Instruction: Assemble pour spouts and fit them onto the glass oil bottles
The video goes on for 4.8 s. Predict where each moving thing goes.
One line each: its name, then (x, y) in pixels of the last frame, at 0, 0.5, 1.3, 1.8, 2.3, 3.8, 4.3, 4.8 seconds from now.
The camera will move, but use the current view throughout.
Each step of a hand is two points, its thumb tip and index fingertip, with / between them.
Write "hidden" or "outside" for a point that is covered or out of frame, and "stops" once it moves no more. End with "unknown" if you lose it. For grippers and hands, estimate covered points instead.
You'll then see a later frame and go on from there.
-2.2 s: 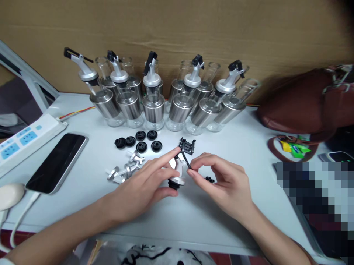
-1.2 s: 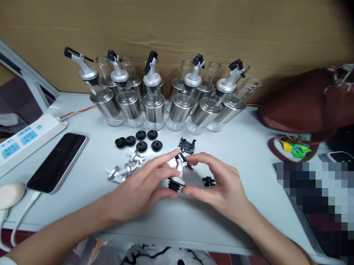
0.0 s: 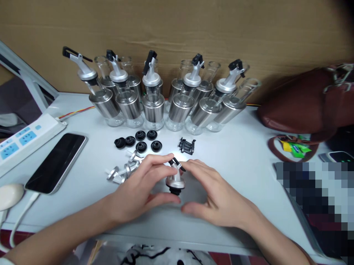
silver pour spout with black stopper: (175, 180) (179, 183) (192, 191) (186, 193) (187, 196) (321, 79) (275, 74) (353, 113)
black spout lever: (178, 163) (176, 170) (174, 182) (172, 182) (172, 183) (342, 57) (290, 54) outside
glass oil bottle with steel sleeve: (231, 109) (231, 109) (231, 109) (231, 109) (231, 109) (231, 109) (230, 108) (241, 137)
left hand: (177, 196)/(177, 174) (166, 180)/(172, 178) (178, 192)/(173, 183) (172, 185)/(165, 189) (175, 191)/(164, 190) unknown
right hand: (175, 199)/(174, 173) (178, 199)/(171, 170) (178, 190)/(191, 193) (171, 205)/(178, 185) (175, 201)/(188, 201) (299, 89)/(314, 78) (244, 87)/(274, 66) (263, 121)/(344, 102)

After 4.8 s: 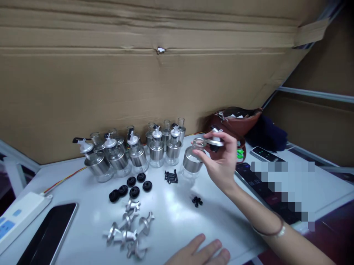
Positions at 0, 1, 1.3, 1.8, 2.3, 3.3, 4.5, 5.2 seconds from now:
silver pour spout with black stopper: (215, 141) (192, 178) (189, 188) (190, 190) (187, 204) hidden (191, 129) (191, 129)
black spout lever: (216, 131) (194, 163) (197, 181) (195, 178) (196, 195) hidden (194, 120) (194, 120)
glass oil bottle with steel sleeve: (192, 160) (181, 203) (178, 206) (178, 207) (176, 219) hidden (188, 145) (188, 145)
right hand: (194, 150)/(212, 137) (178, 211)/(193, 168) (185, 205)/(184, 196) (183, 208)/(187, 193) (180, 223)/(179, 202) unknown

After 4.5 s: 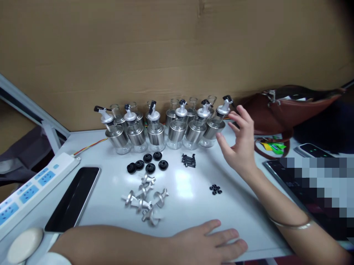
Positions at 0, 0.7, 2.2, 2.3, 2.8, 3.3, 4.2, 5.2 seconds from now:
silver pour spout body: (161, 197) (161, 197) (202, 185) (202, 186) (200, 186) (199, 185) (200, 186) (203, 189)
small black nozzle cap: hidden hidden hidden hidden hidden (204, 181) (209, 174) (210, 179)
left hand: outside outside (217, 200)/(208, 191) (208, 192)/(208, 193) (205, 190)/(203, 195) (204, 189)/(202, 194) (204, 189)/(203, 194) (208, 194)/(207, 198)
right hand: (216, 134)/(224, 116) (171, 202)/(163, 195) (196, 174)/(208, 174) (197, 176)/(208, 177) (211, 184)/(213, 187) (204, 184)/(205, 188) (208, 177)/(211, 173) (209, 172)/(199, 175)

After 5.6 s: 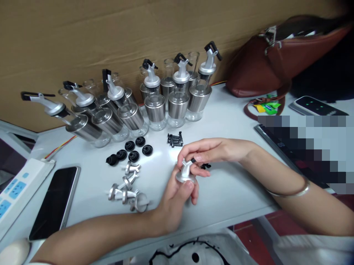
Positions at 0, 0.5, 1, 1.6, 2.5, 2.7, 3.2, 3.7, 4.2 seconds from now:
silver pour spout body: (185, 172) (190, 171) (188, 160) (185, 150) (185, 145) (184, 143) (185, 147) (184, 150) (182, 141)
small black nozzle cap: (193, 160) (195, 158) (203, 152) (205, 151) hidden hidden hidden hidden hidden
black ribbed rubber stopper: (147, 150) (147, 150) (149, 151) (150, 151) (172, 146) (172, 145) (179, 146) (181, 149) (175, 141)
left hand: (190, 179)/(201, 176) (199, 177)/(205, 174) (144, 159)/(149, 160) (145, 150)/(146, 152) (167, 154)/(170, 150) (167, 154)/(171, 147) (172, 151)/(179, 153) (175, 154)/(178, 158) (176, 149)/(171, 130)
right hand: (195, 162)/(179, 168) (193, 159)/(185, 167) (205, 151)/(192, 152) (214, 149)/(197, 146) (188, 146)/(188, 141) (185, 146)/(189, 142) (186, 152)/(194, 145) (185, 153)/(193, 147) (181, 148)/(183, 140)

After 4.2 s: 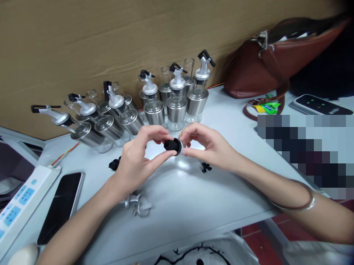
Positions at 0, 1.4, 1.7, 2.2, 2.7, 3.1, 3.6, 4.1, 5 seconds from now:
silver pour spout body: (180, 146) (175, 146) (176, 147) (176, 149) (177, 150) (178, 153) (177, 148) (177, 151) (192, 184)
black ribbed rubber stopper: (172, 146) (175, 152) (176, 153) (176, 155) (177, 156) (177, 158) (178, 156) (178, 162) (192, 192)
left hand: (174, 153)/(169, 136) (173, 158)/(168, 154) (172, 161)/(168, 155) (175, 163)/(168, 158) (175, 164)/(169, 158) (175, 166)/(169, 162) (177, 161)/(174, 155) (182, 161)/(188, 155) (194, 193)/(200, 189)
right hand: (180, 152)/(181, 144) (180, 158)/(168, 144) (182, 161)/(169, 149) (182, 163)/(173, 153) (184, 163)/(174, 154) (188, 166)/(177, 159) (184, 162)/(184, 150) (179, 157)/(182, 155) (188, 139)/(178, 136)

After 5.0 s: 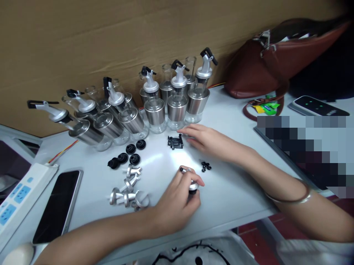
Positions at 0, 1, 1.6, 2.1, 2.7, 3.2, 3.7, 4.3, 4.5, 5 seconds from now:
silver pour spout body: (191, 183) (178, 168) (174, 164) (174, 164) (174, 163) (184, 172) (191, 183) (192, 186) (190, 184) (185, 178)
small black nozzle cap: (181, 169) (176, 156) (171, 153) hidden hidden hidden hidden hidden hidden hidden
black ribbed rubber stopper: (192, 191) (175, 176) (173, 172) (173, 173) (172, 172) (180, 181) (185, 192) (187, 196) (185, 194) (183, 189)
black spout lever: (180, 140) (185, 136) (186, 135) (177, 151) (177, 153) (188, 162) (196, 173) (197, 177) (195, 175) (187, 164)
left hand: (194, 192)/(200, 188) (181, 180)/(176, 172) (182, 166)/(172, 158) (183, 166)/(170, 150) (180, 163)/(172, 151) (188, 176)/(185, 158) (195, 194)/(194, 166) (199, 198)/(194, 166) (196, 196)/(191, 166) (192, 184)/(185, 156)
right hand: (188, 138)/(178, 135) (193, 134)/(186, 136) (195, 141)/(194, 142) (183, 158)/(188, 159) (182, 162)/(187, 162) (194, 172)/(190, 158) (205, 187)/(185, 174) (200, 190)/(185, 176) (198, 188)/(185, 174) (186, 183)/(181, 172)

